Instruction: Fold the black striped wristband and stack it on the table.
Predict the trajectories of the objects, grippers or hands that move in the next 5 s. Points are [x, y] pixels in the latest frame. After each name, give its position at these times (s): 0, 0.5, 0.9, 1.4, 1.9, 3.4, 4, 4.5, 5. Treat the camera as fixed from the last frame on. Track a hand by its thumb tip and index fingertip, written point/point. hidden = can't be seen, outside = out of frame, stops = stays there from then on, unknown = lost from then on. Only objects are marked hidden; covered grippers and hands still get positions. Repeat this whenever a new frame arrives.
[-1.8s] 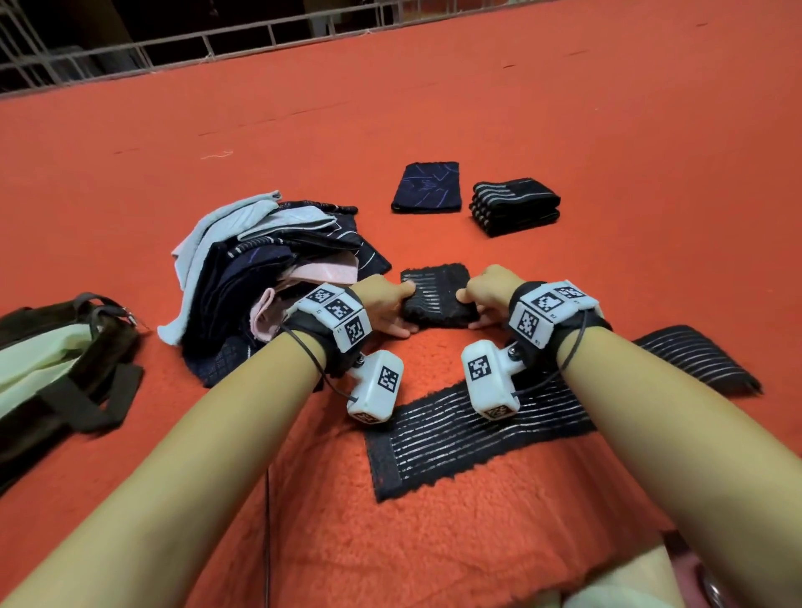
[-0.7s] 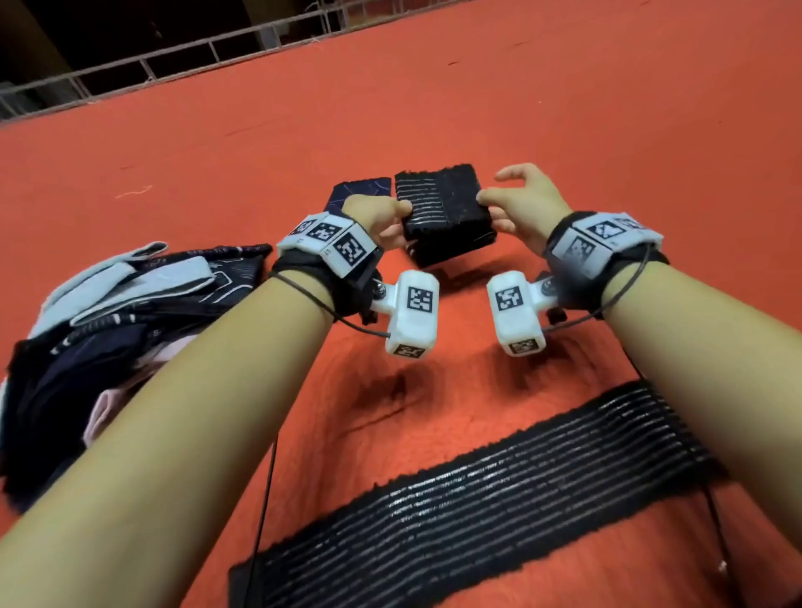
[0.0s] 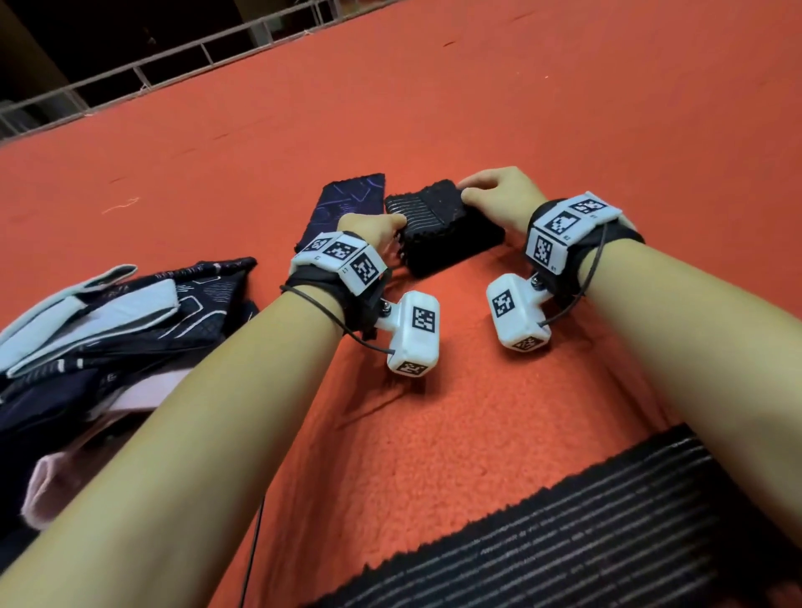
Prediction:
black striped wristband: [589, 545] [589, 545] [458, 529] [408, 470] [414, 468] [476, 466] [357, 472] [364, 475] [379, 461]
left hand: [406, 225]/[401, 228] [385, 286]/[389, 280] [375, 532]/[380, 536] [240, 480]/[223, 485] [249, 536]/[210, 562] [404, 486]/[398, 444] [306, 487]/[278, 502] [268, 493]/[259, 507] [302, 462]/[271, 480]
right hand: [463, 196]/[449, 189] [490, 264]/[475, 273] [508, 490]/[492, 486] [466, 401]/[461, 350] [569, 424]/[608, 381] [576, 427]/[575, 414] [384, 479]/[416, 400] [436, 480]/[383, 456] [436, 439]/[455, 383]

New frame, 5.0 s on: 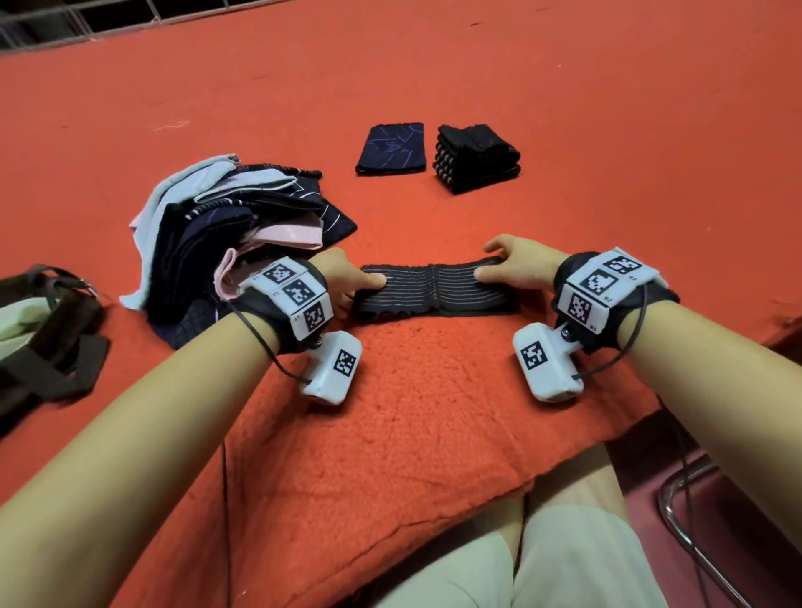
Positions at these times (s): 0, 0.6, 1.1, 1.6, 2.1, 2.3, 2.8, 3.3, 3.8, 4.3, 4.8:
black striped wristband: [434, 290] [426, 292] [434, 294] [386, 296] [374, 306] [381, 293] [387, 297] [393, 298] [433, 191] [489, 131] [470, 128]
left hand: [385, 284]/[365, 293] [382, 278]/[369, 253] [408, 317]/[417, 276] [339, 289]/[342, 295] [357, 292]/[350, 299] [357, 299]/[351, 301] [355, 304]/[349, 306] [368, 301]/[355, 303] [406, 194]/[410, 180] [464, 139]/[460, 139] [450, 136]/[445, 144]
right hand: [473, 276]/[483, 253] [457, 283]/[459, 251] [482, 274]/[500, 277] [376, 265]/[389, 257] [374, 276]/[361, 275] [415, 254]/[393, 237] [401, 287]/[397, 268] [412, 289]/[413, 257] [451, 196]/[444, 198] [508, 134]/[521, 121] [488, 124]/[492, 117]

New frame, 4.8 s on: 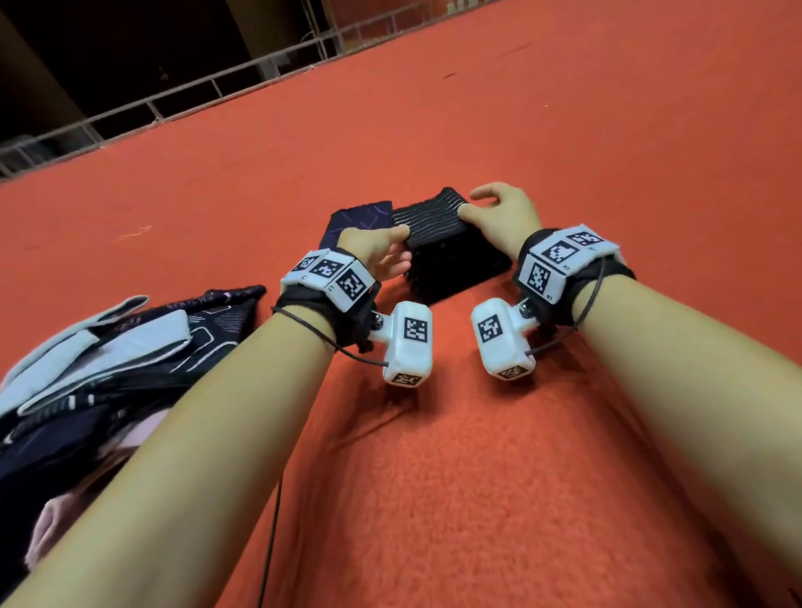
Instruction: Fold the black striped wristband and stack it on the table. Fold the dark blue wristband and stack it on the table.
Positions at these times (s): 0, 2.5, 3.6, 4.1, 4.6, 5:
dark blue wristband: [357, 221] [350, 274] [349, 371] [347, 403] [401, 440] [432, 435]
left hand: [410, 229]/[404, 242] [303, 294]/[297, 303] [260, 467]/[259, 477] [223, 460]/[191, 530] [281, 516]/[257, 503] [362, 477]/[340, 448]
right hand: [458, 207]/[463, 195] [368, 296]/[359, 303] [340, 350]/[369, 319] [414, 375]/[416, 381] [472, 486]/[472, 489] [467, 481]/[476, 484]

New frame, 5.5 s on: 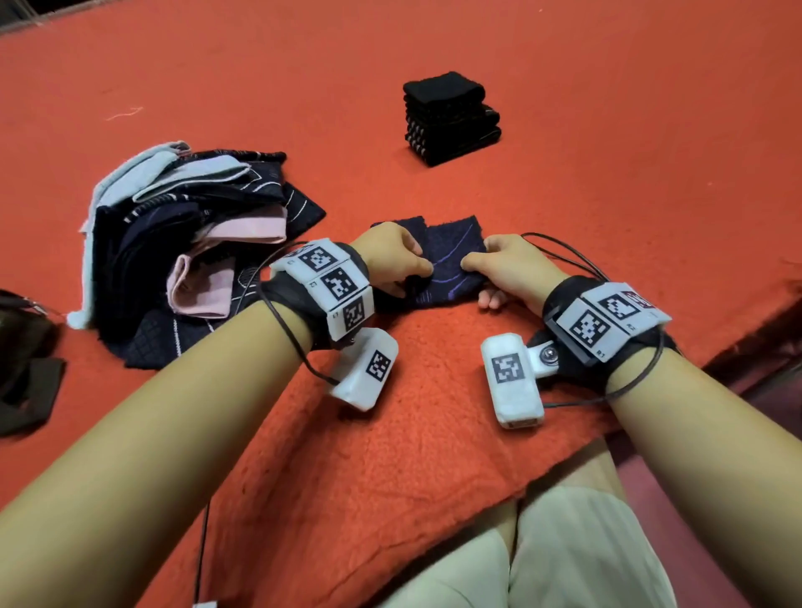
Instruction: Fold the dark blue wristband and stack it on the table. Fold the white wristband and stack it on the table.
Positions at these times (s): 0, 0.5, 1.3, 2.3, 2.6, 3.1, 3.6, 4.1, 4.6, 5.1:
dark blue wristband: [441, 262] [411, 259] [383, 256] [420, 199] [453, 207] [487, 157] stops
white patterned wristband: [110, 191] [110, 191] [110, 191] [110, 191] [110, 191] [110, 191] [110, 191] [110, 191] [110, 191] [137, 201]
left hand: [435, 263]/[427, 257] [414, 294]/[404, 238] [399, 209]/[376, 237] [368, 161]/[375, 180] [416, 202]/[413, 214] [455, 179]/[452, 176] [457, 186]/[443, 186] [450, 191]/[453, 180] [277, 175]/[284, 170] [94, 203]/[85, 205]
right hand: [461, 261]/[465, 259] [419, 247]/[424, 233] [402, 312]/[357, 297] [432, 207]/[459, 192] [464, 200]/[478, 183] [524, 157]/[506, 160] [517, 154]/[519, 136] [534, 146]/[538, 140] [349, 166]/[336, 171] [152, 151]/[187, 179]

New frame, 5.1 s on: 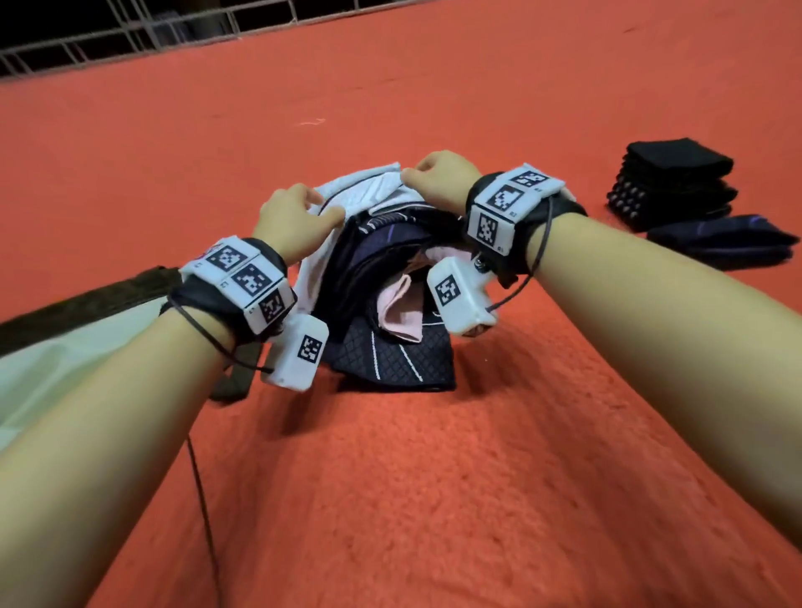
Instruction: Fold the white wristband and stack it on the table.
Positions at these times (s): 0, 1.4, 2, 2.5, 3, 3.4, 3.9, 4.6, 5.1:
white patterned wristband: [341, 207] [562, 284] [573, 332] [574, 334] [544, 342] [536, 343] [585, 339] [586, 336] [579, 340]
left hand: [339, 209]/[323, 207] [525, 222]/[516, 222] [502, 334]/[480, 344] [502, 341]/[506, 334] [492, 348]/[488, 339] [494, 345]/[490, 338] [608, 324]/[609, 326] [605, 294]/[609, 301] [614, 275]/[571, 288]
right hand: [402, 173]/[416, 202] [688, 225]/[686, 221] [688, 329]/[688, 319] [703, 330]/[698, 326] [590, 312]/[596, 323] [579, 329]/[562, 326] [602, 363]/[575, 322] [611, 366]/[618, 341] [615, 370]/[611, 354]

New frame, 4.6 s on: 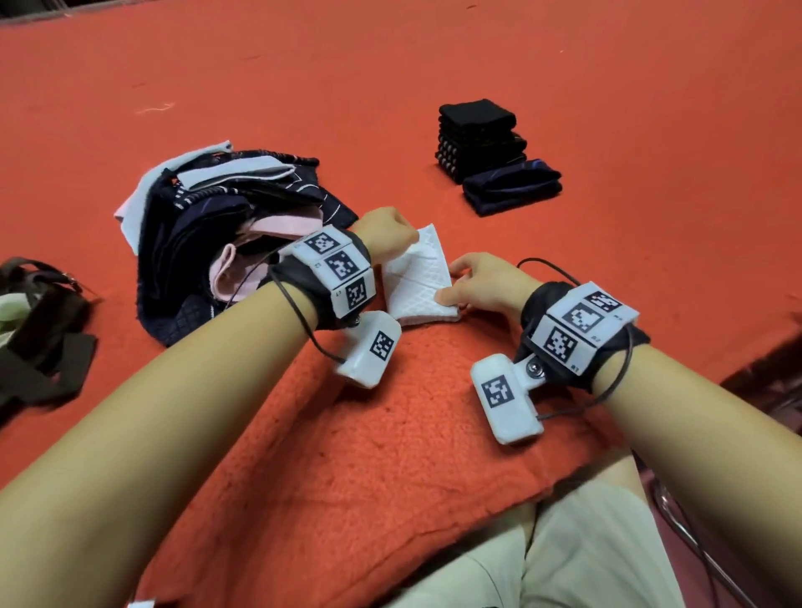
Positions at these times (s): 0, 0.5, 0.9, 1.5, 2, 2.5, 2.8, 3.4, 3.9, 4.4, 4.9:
white patterned wristband: [417, 278] [413, 283] [431, 218] [515, 154] [511, 172] [508, 179] [514, 168] stops
white patterned wristband: [234, 169] [234, 169] [234, 169] [234, 169] [234, 169] [234, 169] [234, 169] [234, 169] [234, 169] [231, 166] [215, 207]
left hand: [416, 238]/[416, 242] [423, 220]/[397, 238] [405, 162]/[398, 176] [470, 151]/[476, 155] [473, 166]/[473, 174] [475, 171]/[474, 182] [453, 155]/[452, 161] [255, 154]/[252, 169] [173, 179]/[164, 202] [199, 159]/[195, 184] [169, 219]/[140, 211]
right hand: [430, 298]/[440, 277] [432, 300]/[432, 289] [472, 227]/[466, 217] [552, 143]/[558, 125] [536, 156]/[535, 139] [538, 167]/[537, 156] [548, 146]/[546, 134] [366, 165]/[366, 172] [270, 151]/[289, 180] [270, 181]/[275, 179] [270, 248]/[274, 254]

